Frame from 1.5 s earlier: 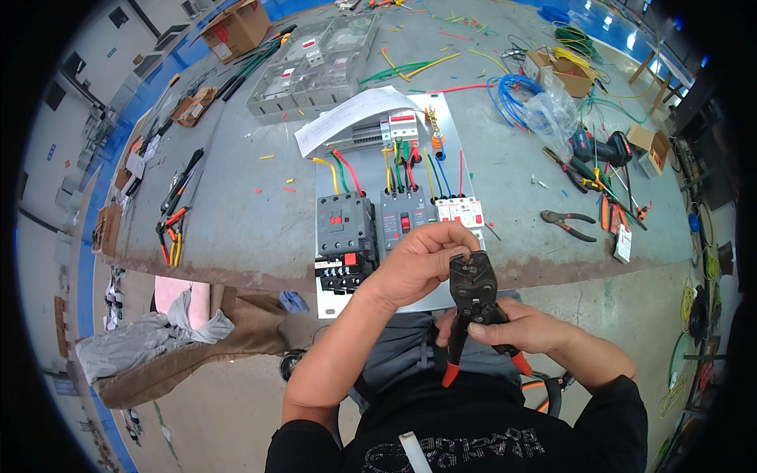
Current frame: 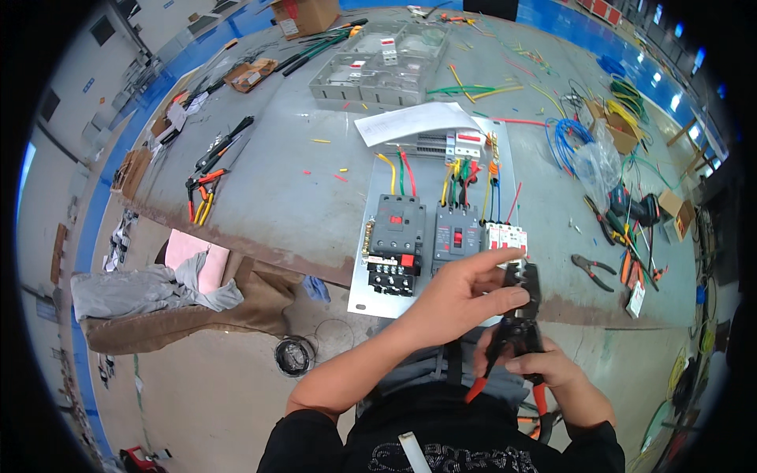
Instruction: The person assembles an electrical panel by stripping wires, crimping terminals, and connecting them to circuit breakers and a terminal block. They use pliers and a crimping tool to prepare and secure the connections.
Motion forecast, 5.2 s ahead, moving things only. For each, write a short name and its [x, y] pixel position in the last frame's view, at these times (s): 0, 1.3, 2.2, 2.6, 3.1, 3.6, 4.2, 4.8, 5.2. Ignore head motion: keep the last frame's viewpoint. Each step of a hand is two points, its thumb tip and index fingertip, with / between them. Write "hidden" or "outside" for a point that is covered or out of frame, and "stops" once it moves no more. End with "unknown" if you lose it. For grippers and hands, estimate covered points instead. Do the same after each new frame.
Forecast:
black crimping tool with red handles: [518, 325] [444, 147] [443, 144] [435, 141] [437, 142] [437, 139] [445, 144] [428, 143] [427, 144]
small silver crimp terminal: [518, 267] [410, 134] [409, 134] [400, 135] [406, 137] [406, 134] hidden hidden hidden
short yellow contactor wire: [392, 170] [404, 187] [401, 186] [399, 182] [400, 184] [397, 185] [391, 173] stops
left hand: [505, 289]/[516, 256] [402, 156]/[409, 155] [403, 155]/[409, 154] [401, 157]/[408, 159] [401, 156]/[407, 162] [401, 152]/[398, 138] [391, 120]/[383, 102] [518, 152]/[505, 139] [517, 140]/[511, 132]
right hand: [513, 369]/[485, 348] [457, 161]/[454, 146] [456, 155]/[451, 140] [449, 149]/[437, 132] [460, 143]/[438, 127] [459, 138]/[446, 129] [449, 153]/[443, 144] [430, 161]/[436, 143] [436, 156]/[444, 142]

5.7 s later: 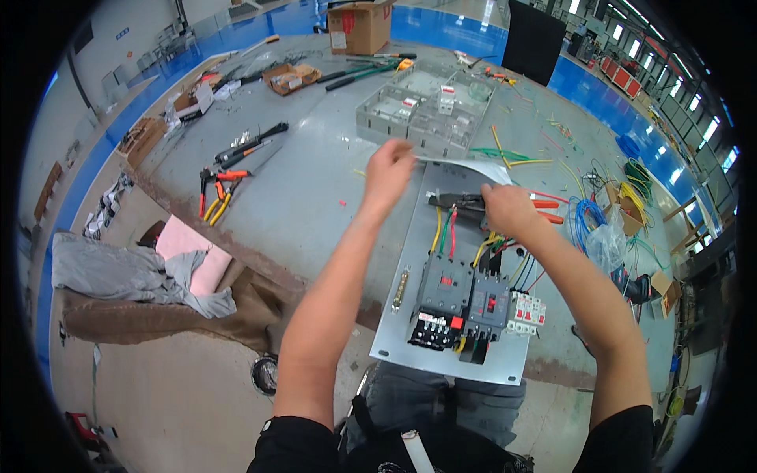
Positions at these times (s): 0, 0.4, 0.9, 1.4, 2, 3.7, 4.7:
black crimping tool with red handles: [479, 205] [481, 203] [486, 198] [482, 197] [482, 199] [484, 204] [618, 186]
short yellow contactor wire: [439, 227] [437, 234] [439, 235] [439, 233] [440, 234] [436, 235] [422, 226]
left hand: [430, 158]/[428, 145] [444, 208]/[451, 208] [450, 203]/[453, 208] [447, 204]/[452, 207] [446, 207]/[451, 208] [496, 152]/[487, 141] [416, 207]/[419, 202]
right hand: [495, 210]/[494, 198] [498, 202]/[497, 194] [507, 199]/[492, 191] [505, 201]/[489, 185] [502, 205]/[498, 195] [483, 207]/[481, 192] [601, 204]/[602, 173]

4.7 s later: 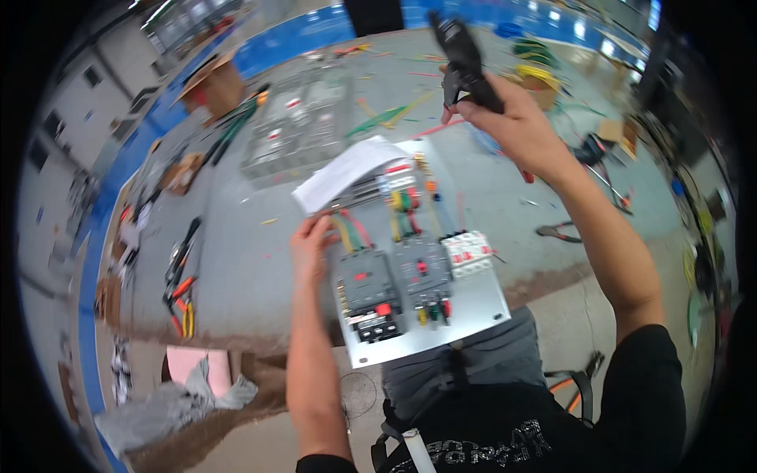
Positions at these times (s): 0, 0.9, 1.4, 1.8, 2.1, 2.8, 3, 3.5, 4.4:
black crimping tool with red handles: [475, 83] [595, 254] [587, 258] [570, 270] [556, 286] [527, 307] [522, 311] [516, 314] [509, 324]
small silver crimp terminal: hidden [516, 204] [538, 210] [567, 218] [560, 239] [532, 264] [526, 265] [515, 270] [507, 278]
left hand: [325, 219]/[327, 213] [516, 209]/[516, 200] [527, 189]/[527, 189] [562, 208]/[563, 197] [547, 235]/[550, 223] [518, 261]/[520, 257] [516, 264]/[517, 262] [508, 270]/[508, 262] [498, 280]/[504, 273]
right hand: [466, 113]/[452, 83] [591, 274]/[569, 261] [584, 280]/[559, 267] [577, 301]/[539, 288] [565, 322]/[524, 312] [536, 345]/[491, 344] [533, 348]/[485, 348] [523, 348]/[485, 351] [524, 359]/[473, 364]

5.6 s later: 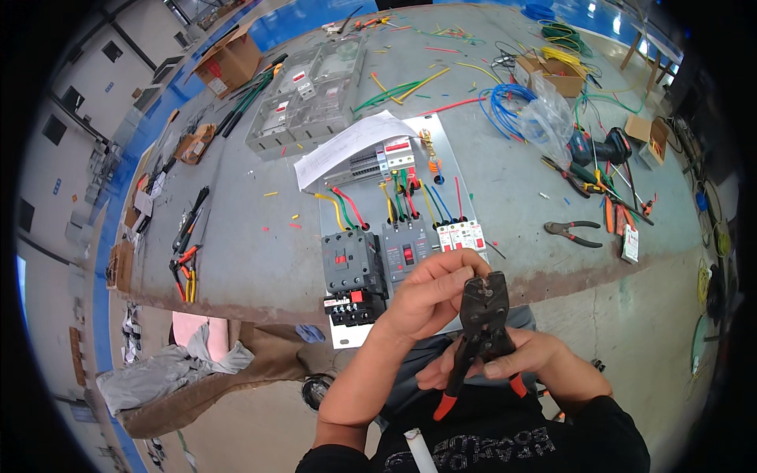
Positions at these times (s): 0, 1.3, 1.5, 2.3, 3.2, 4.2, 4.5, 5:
black crimping tool with red handles: [485, 331] [380, 153] [378, 161] [369, 156] [373, 146] [438, 107] [341, 179] [350, 175]
small silver crimp terminal: [310, 194] hidden hidden [331, 184] [326, 173] hidden hidden hidden
small silver crimp terminal: [485, 287] [347, 155] [346, 164] [343, 162] [349, 155] hidden hidden hidden
short yellow contactor wire: [334, 206] [341, 216] [345, 216] [340, 193] [358, 211] hidden hidden hidden
short green contactor wire: [342, 207] [348, 212] [350, 213] [357, 208] [362, 202] hidden hidden hidden
left hand: [462, 271]/[482, 276] [342, 193]/[342, 184] [345, 187]/[346, 184] [346, 182]/[350, 181] [342, 177]/[340, 168] [439, 130]/[411, 93] [441, 139]/[429, 130] [444, 132]/[440, 124]
right hand: [489, 376]/[441, 369] [397, 163]/[392, 152] [393, 169]/[391, 157] [388, 158]/[386, 145] [391, 144]/[375, 140] [386, 169]/[380, 159] [371, 178]/[370, 162] [380, 175]/[384, 165]

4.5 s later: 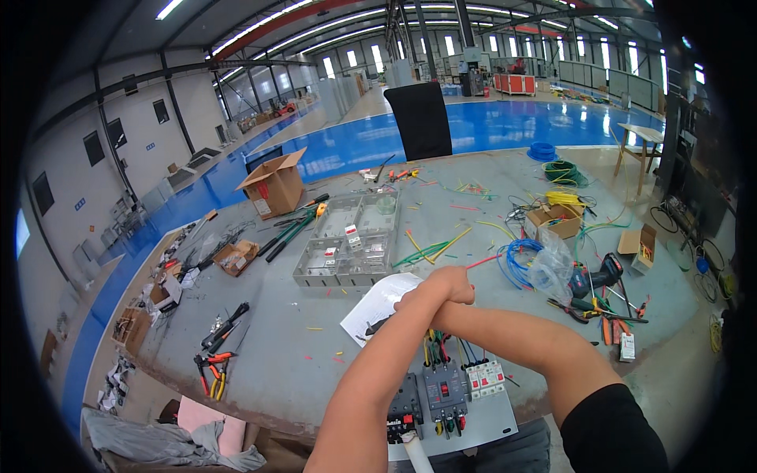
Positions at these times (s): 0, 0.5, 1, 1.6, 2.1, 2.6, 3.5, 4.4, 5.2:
black crimping tool with red handles: [384, 324] [393, 321] [416, 313] [417, 313] [415, 312] [414, 314] [413, 313] [416, 311] [389, 320]
left hand: [470, 295]/[459, 286] [472, 288]/[468, 281] [386, 284]/[375, 268] [388, 334]/[392, 328] [390, 332]/[394, 327] [390, 331]/[394, 330] [390, 332]/[394, 332] [391, 331]/[396, 332] [491, 311]/[472, 278]
right hand: [409, 325]/[408, 311] [418, 323]/[421, 315] [428, 315]/[424, 307] [427, 313]/[423, 303] [432, 318]/[422, 300] [433, 320]/[424, 303] [430, 316]/[420, 304] [430, 313]/[425, 300] [412, 324]/[414, 309]

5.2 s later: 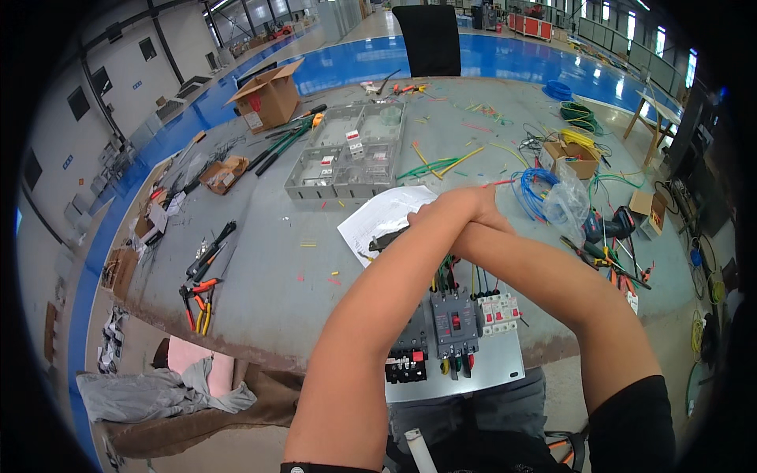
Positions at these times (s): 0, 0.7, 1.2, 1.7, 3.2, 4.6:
black crimping tool with red handles: [397, 238] [411, 234] [393, 239] [414, 232] [623, 324] [590, 347]
small silver crimp terminal: hidden hidden hidden hidden [572, 273] [590, 286]
short yellow contactor wire: [385, 258] [380, 258] [385, 266] [391, 274] [404, 272] [404, 272]
left hand: [514, 240]/[493, 201] [495, 212]/[490, 207] [498, 210]/[482, 185] [385, 257]/[387, 250] [556, 275]/[556, 264] [596, 282]/[597, 273]
right hand: [423, 244]/[426, 228] [430, 243]/[438, 233] [414, 234]/[414, 226] [430, 232]/[428, 224] [616, 345]/[601, 322] [588, 373]/[562, 354]

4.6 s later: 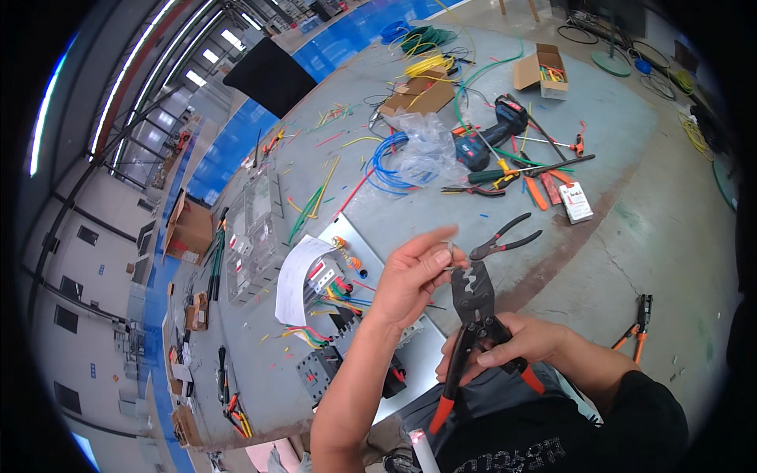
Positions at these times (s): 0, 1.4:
black crimping tool with red handles: [480, 325] [421, 371]
small silver crimp terminal: [452, 252] [414, 325]
left hand: [443, 252]/[452, 231] [393, 334]/[399, 321]
right hand: [483, 362]/[445, 350] [431, 410]/[391, 402]

